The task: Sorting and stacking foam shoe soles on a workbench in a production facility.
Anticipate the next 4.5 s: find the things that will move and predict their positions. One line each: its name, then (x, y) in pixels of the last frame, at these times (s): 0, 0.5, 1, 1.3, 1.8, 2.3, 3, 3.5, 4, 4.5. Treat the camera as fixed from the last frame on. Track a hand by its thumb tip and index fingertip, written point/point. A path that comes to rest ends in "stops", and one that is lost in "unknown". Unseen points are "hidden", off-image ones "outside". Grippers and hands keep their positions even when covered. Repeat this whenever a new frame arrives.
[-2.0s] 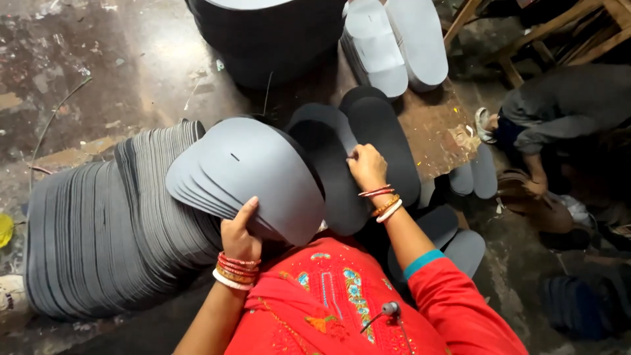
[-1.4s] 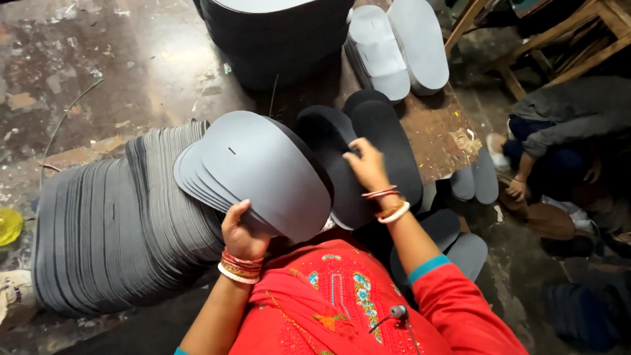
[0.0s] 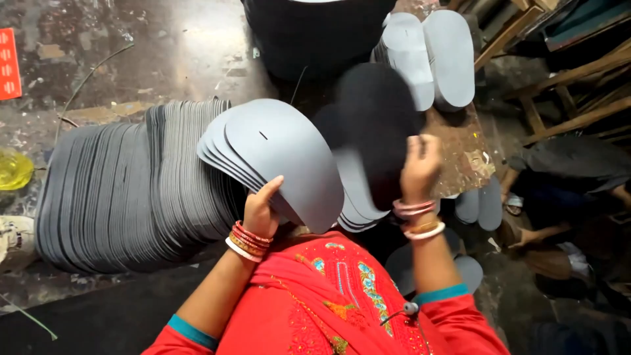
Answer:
fanned bunch of grey and black soles: (274, 163) (247, 160) (251, 160) (281, 162) (247, 158) (262, 166) (260, 173) (283, 167) (254, 157) (282, 165)
black foam sole: (380, 133) (396, 156) (396, 156) hidden hidden hidden hidden hidden hidden hidden
grey foam sole: (286, 163) (282, 167) (335, 156) (335, 156) (335, 156) hidden hidden hidden hidden hidden
black foam sole: hidden hidden (302, 162) (401, 142) (391, 154) (391, 154) hidden hidden hidden hidden
black foam sole: hidden hidden hidden hidden hidden (324, 161) (402, 154) hidden hidden hidden
grey foam sole: hidden hidden hidden hidden hidden (271, 163) (342, 146) (351, 174) hidden hidden
black foam sole: hidden hidden hidden hidden hidden hidden (273, 171) (390, 142) (395, 152) hidden
grey foam sole: hidden hidden hidden hidden hidden hidden hidden (299, 169) (325, 162) (341, 181)
black foam sole: hidden hidden hidden hidden hidden hidden hidden hidden (262, 156) (375, 139)
left hand: (279, 181)/(284, 171) (287, 183)/(293, 175) (289, 186)/(294, 180) (285, 192)/(290, 179) (287, 189)/(293, 178) (281, 180)/(289, 177) (262, 182)/(270, 173) (279, 178)/(288, 171) (271, 171)/(287, 184) (275, 176)/(285, 172)
right hand: (413, 138)/(417, 137) (331, 166)/(338, 141) (342, 163)/(351, 159) (428, 143)/(433, 142) (330, 170)/(336, 145) (362, 164)/(367, 150) (373, 149)/(371, 132) (414, 146)/(418, 145) (359, 159)/(355, 140) (410, 145)/(410, 145)

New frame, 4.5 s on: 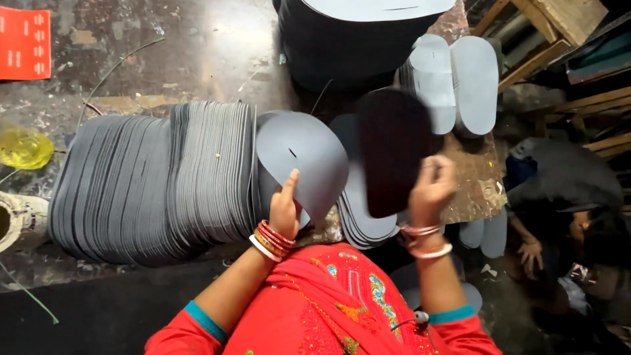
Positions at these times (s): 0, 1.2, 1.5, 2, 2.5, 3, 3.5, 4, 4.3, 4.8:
thick bunch of grey and black soles: hidden (301, 165) (301, 165) (301, 165) (296, 166) (298, 166) (301, 154) (313, 159) (313, 160) (316, 144)
grey foam sole: (304, 164) (384, 166) stops
left hand: (293, 176)/(302, 173) (292, 182)/(287, 160) (267, 186)/(264, 167) (254, 186)/(255, 173) (289, 185)/(290, 173) (298, 196)/(302, 186) (294, 186)/(300, 172) (258, 208)/(256, 195) (266, 203)/(266, 188) (301, 170)/(310, 142)
right hand: (429, 159)/(430, 159) (447, 157)/(452, 150) (328, 179)/(338, 159) (338, 185)/(357, 172) (340, 187)/(356, 182) (351, 180)/(349, 178) (329, 187)/(318, 166) (332, 163)/(304, 160) (329, 164)/(306, 165) (338, 135)/(332, 118)

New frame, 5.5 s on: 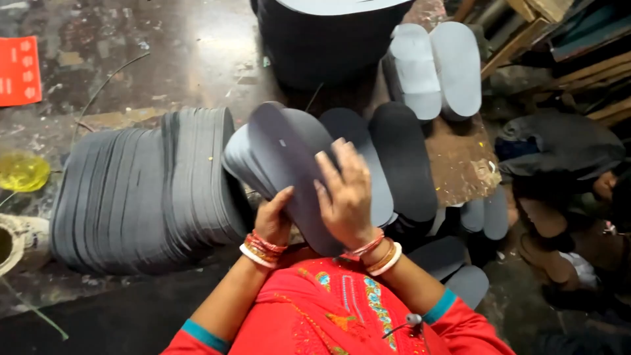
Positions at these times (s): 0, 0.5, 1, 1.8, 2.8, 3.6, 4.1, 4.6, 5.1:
thick bunch of grey and black soles: (276, 168) (286, 174) (304, 173) (275, 175) (270, 178) (266, 181) (281, 178) (275, 183) (289, 183)
grey foam sole: (294, 176) (346, 133) hidden hidden hidden hidden hidden hidden hidden
black foam sole: hidden (300, 176) (397, 155) hidden hidden hidden hidden hidden hidden
black foam sole: hidden hidden hidden (343, 147) (391, 174) hidden hidden hidden hidden
black foam sole: hidden hidden hidden hidden hidden (321, 171) (390, 171) (390, 171) hidden
grey foam sole: hidden hidden hidden hidden hidden (274, 180) (297, 176) (331, 138) (331, 138)
black foam sole: hidden hidden hidden hidden hidden hidden hidden (292, 182) (386, 155)
left hand: (291, 189)/(298, 179) (285, 192)/(286, 170) (300, 187)/(307, 176) (283, 193)/(280, 179) (276, 200)/(272, 181) (279, 197)/(275, 180) (287, 199)/(290, 182) (281, 201)/(278, 181) (290, 199)/(296, 189)
right hand: (321, 180)/(327, 153) (340, 171)/(348, 144) (385, 159)/(403, 138) (391, 160)/(392, 137) (328, 171)/(330, 151) (362, 161)/(367, 162) (328, 170)/(335, 143) (333, 170)/(342, 146) (358, 164)/(372, 140)

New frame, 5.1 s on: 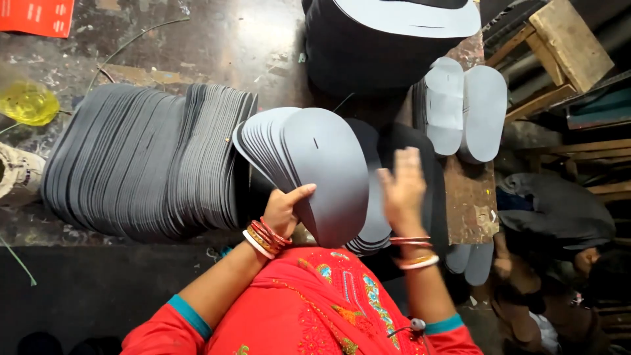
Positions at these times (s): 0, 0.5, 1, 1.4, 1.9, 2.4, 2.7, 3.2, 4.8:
thick bunch of grey and black soles: (308, 173) (297, 175) (308, 172) (285, 168) (291, 171) (289, 168) (300, 167) (293, 171) hidden
grey foam sole: (325, 174) (365, 179) (374, 183) hidden hidden hidden hidden hidden hidden
black foam sole: hidden (318, 176) (407, 174) hidden hidden hidden hidden hidden hidden
grey foam sole: hidden hidden (329, 174) (373, 157) hidden hidden hidden hidden hidden
grey foam sole: hidden hidden hidden (307, 170) (383, 149) (360, 189) hidden hidden hidden
black foam sole: hidden hidden hidden hidden (314, 170) (393, 144) (416, 167) (416, 167) hidden
grey foam sole: hidden hidden hidden hidden hidden (309, 171) (323, 171) (368, 161) hidden
left hand: (309, 187)/(316, 179) (304, 187)/(304, 174) (310, 182)/(314, 170) (296, 180)/(294, 168) (305, 180)/(300, 168) (299, 178)/(295, 165) (307, 183)/(308, 181) (303, 185)/(299, 180) unknown
right hand: (381, 170)/(399, 151) (376, 167)/(393, 151) (408, 170)/(430, 153) (401, 155)/(409, 136) (412, 158)/(422, 141) (427, 163)/(433, 150) (369, 167)/(383, 146) (361, 167)/(369, 154) (399, 173)/(424, 160)

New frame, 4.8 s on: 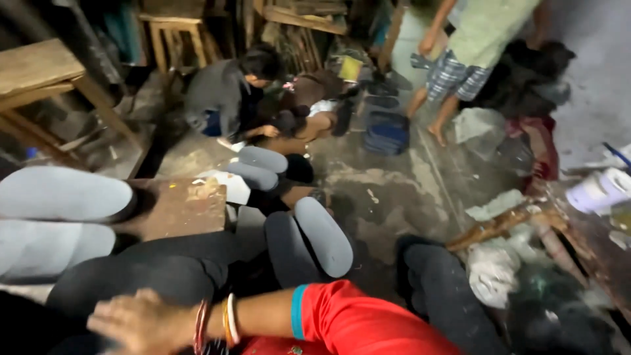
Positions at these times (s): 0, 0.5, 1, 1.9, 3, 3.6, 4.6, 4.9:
black foam sole: hidden hidden hidden hidden hidden hidden outside (107, 335)
right hand: outside/(97, 323) outside (130, 255)/(117, 230) outside outside outside outside (111, 340)/(101, 308)

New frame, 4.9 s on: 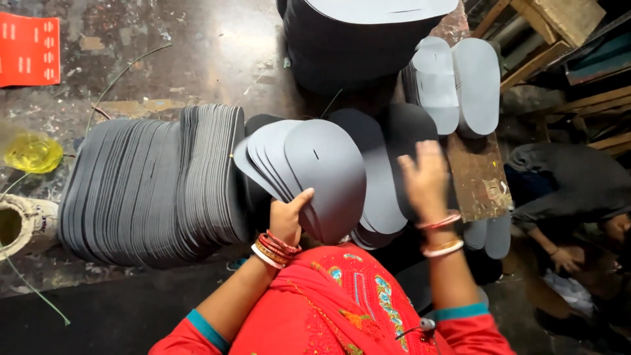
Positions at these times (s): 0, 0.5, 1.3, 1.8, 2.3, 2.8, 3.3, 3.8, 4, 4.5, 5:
thick bunch of grey and black soles: (306, 176) (288, 178) (264, 171) (279, 175) (295, 175) (284, 174) (302, 175) (291, 177) (258, 173) (288, 175) hidden
grey foam sole: (326, 177) (370, 169) (366, 153) hidden hidden hidden hidden hidden hidden hidden hidden
black foam sole: hidden (310, 176) (411, 166) (411, 166) hidden hidden hidden hidden hidden hidden hidden
grey foam sole: hidden hidden (315, 180) (338, 161) (360, 143) hidden hidden hidden hidden hidden hidden
black foam sole: hidden hidden hidden (346, 166) (409, 169) (409, 169) hidden hidden hidden hidden hidden
grey foam sole: hidden hidden hidden (287, 180) (308, 180) (356, 158) (356, 158) hidden hidden hidden hidden
black foam sole: hidden hidden hidden hidden hidden (316, 178) (408, 167) (408, 167) (408, 167) hidden hidden
grey foam sole: hidden hidden hidden hidden hidden hidden (315, 175) (358, 166) (361, 139) hidden hidden
grey foam sole: hidden hidden hidden hidden hidden hidden hidden (305, 175) (318, 172) hidden hidden
black foam sole: hidden hidden hidden hidden hidden hidden hidden hidden (260, 157) (367, 146) (415, 166)
grey foam sole: hidden hidden hidden hidden hidden hidden hidden hidden (236, 166) (288, 175) (345, 166)
left hand: (309, 190)/(307, 179) (296, 192)/(288, 178) (303, 189)/(302, 182) (299, 189)/(300, 179) (306, 189)/(309, 185) (301, 187)/(306, 187) (308, 185)/(316, 185) (291, 184)/(298, 180) (284, 182)/(294, 186) (291, 183)/(298, 201) (328, 192)/(330, 182)
right hand: (402, 159)/(421, 144) (381, 158)/(385, 145) (343, 178)/(352, 156) (381, 166)/(387, 168) (336, 175)/(345, 154) (353, 173)/(357, 168) (361, 172)/(370, 151) (349, 166)/(355, 149) (357, 168)/(355, 150) (400, 158)/(404, 160) (375, 173)/(380, 156)

